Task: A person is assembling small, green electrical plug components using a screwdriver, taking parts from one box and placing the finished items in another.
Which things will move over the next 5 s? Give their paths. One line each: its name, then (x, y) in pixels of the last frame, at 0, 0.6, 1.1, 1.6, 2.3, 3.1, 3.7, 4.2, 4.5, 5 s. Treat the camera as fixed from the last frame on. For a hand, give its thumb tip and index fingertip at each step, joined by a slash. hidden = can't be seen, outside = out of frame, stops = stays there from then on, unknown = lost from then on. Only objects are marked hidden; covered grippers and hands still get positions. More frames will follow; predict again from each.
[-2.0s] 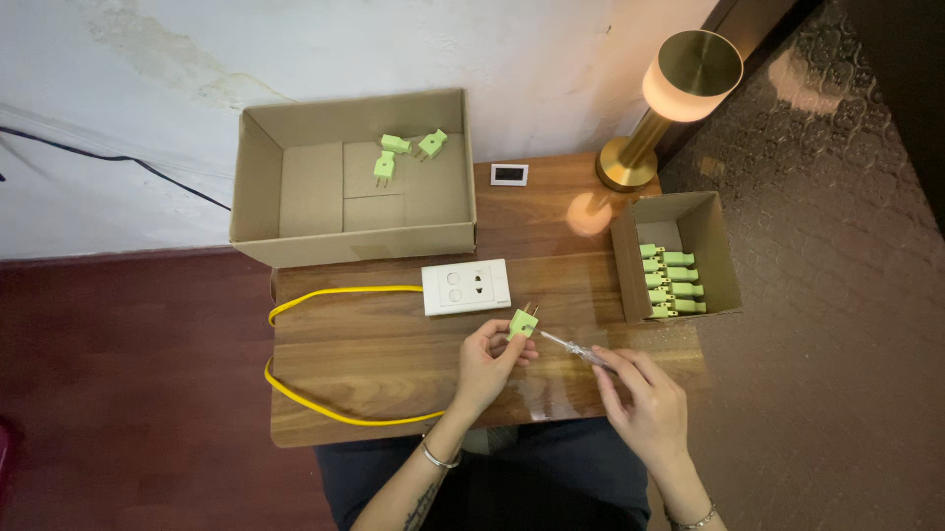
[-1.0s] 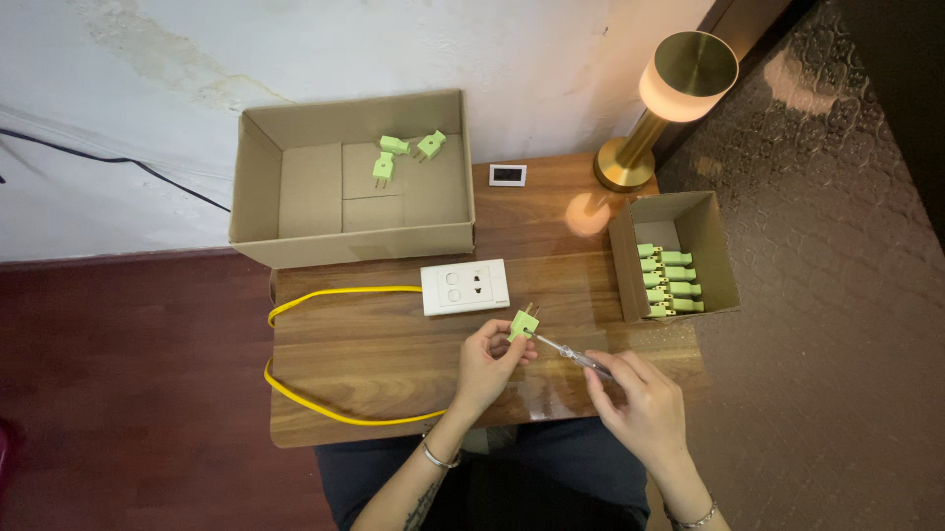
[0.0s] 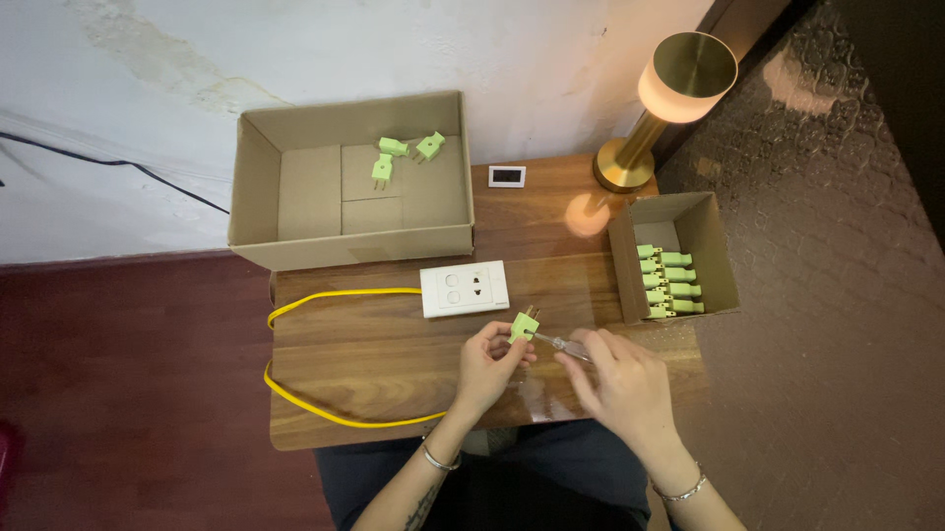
right hand: (564, 355)/(577, 344) (572, 354)/(590, 355) (574, 360)/(584, 354) (571, 350)/(596, 356) (575, 354)/(596, 345) (574, 354)/(584, 346) stops

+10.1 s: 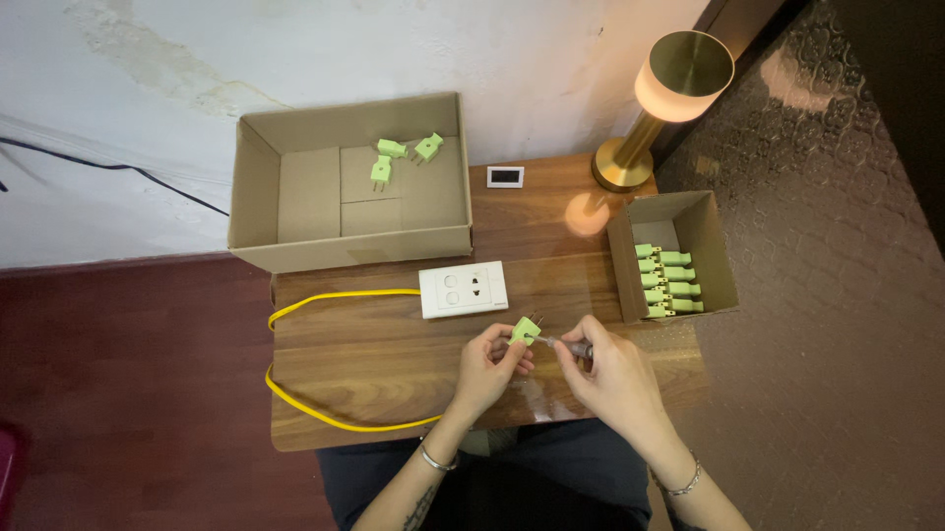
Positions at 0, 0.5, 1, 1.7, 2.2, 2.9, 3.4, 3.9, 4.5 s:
green plug on yellow cord: (526, 330) (526, 328) (527, 331) (534, 334) (487, 285) (476, 282) stops
clear-handled screwdriver: (565, 345) (593, 355) (610, 320) stops
left hand: (524, 344)/(524, 340) (524, 342)/(525, 338) (526, 343)/(525, 336) (529, 354)/(524, 353) (498, 351)/(500, 349) (463, 309)/(444, 281) (451, 300)/(451, 279) stops
right hand: (558, 349)/(573, 348) (600, 368)/(602, 363) (610, 342)/(621, 344) (538, 354)/(522, 344) (484, 297)/(479, 281) (468, 294)/(481, 278) stops

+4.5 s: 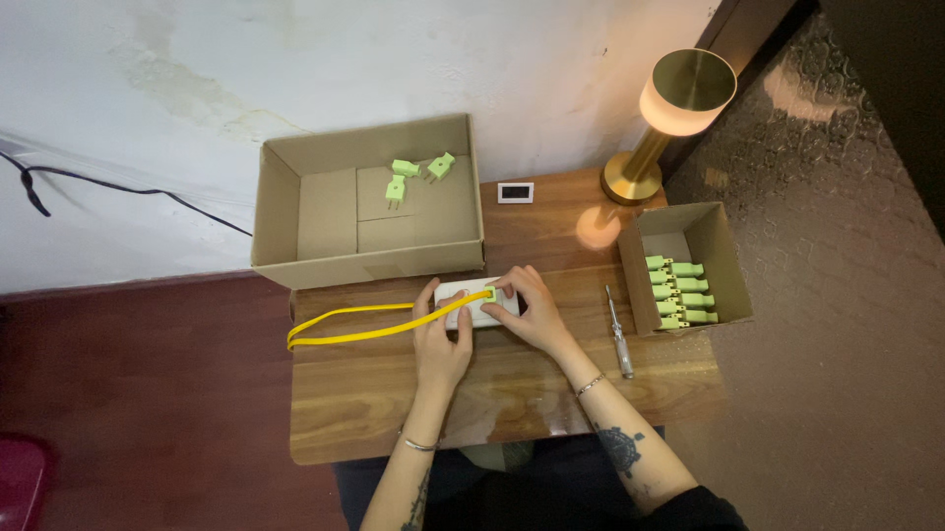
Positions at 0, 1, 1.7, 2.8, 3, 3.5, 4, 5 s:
left hand: (464, 309)/(463, 295) (456, 312)/(455, 292) (467, 312)/(460, 295) (479, 313)/(469, 298) (465, 310)/(463, 292) (462, 308)/(442, 280) (469, 311)/(444, 282) (464, 310)/(463, 298)

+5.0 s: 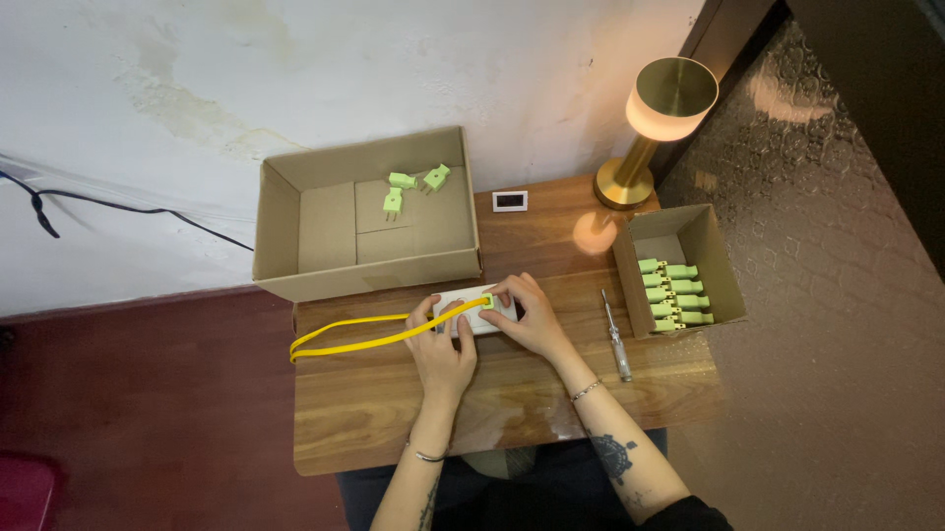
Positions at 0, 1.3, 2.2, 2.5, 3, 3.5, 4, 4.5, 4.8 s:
left hand: (462, 318)/(461, 306) (461, 315)/(458, 306) (452, 319)/(445, 295) (454, 317)/(448, 297) (463, 316)/(459, 300) (467, 316)/(463, 303) (464, 316)/(460, 296) (458, 315)/(448, 289) (459, 316)/(448, 289)

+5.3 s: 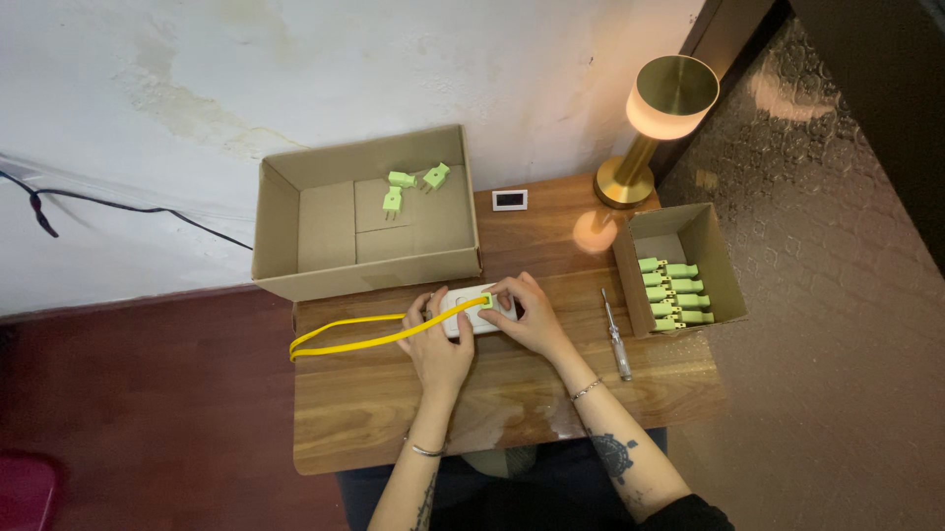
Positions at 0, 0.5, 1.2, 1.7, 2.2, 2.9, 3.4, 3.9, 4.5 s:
green plug on yellow cord: (487, 301) (487, 301) (486, 305) (486, 305) (486, 305) (484, 302) (483, 302) (485, 298) (510, 373)
left hand: (464, 316)/(446, 290) (470, 318)/(446, 289) (482, 323)/(448, 289) (482, 322)/(447, 288) (483, 324)/(448, 289) (482, 327)/(449, 289) (483, 326)/(450, 289) (484, 326)/(451, 289) (505, 377)/(493, 356)
right hand: (480, 314)/(485, 294) (480, 315)/(485, 293) (489, 307)/(486, 293) (492, 304)/(487, 291) (495, 309)/(489, 289) (478, 312)/(478, 294) (477, 310)/(477, 296) (474, 310)/(476, 290) (492, 385)/(490, 363)

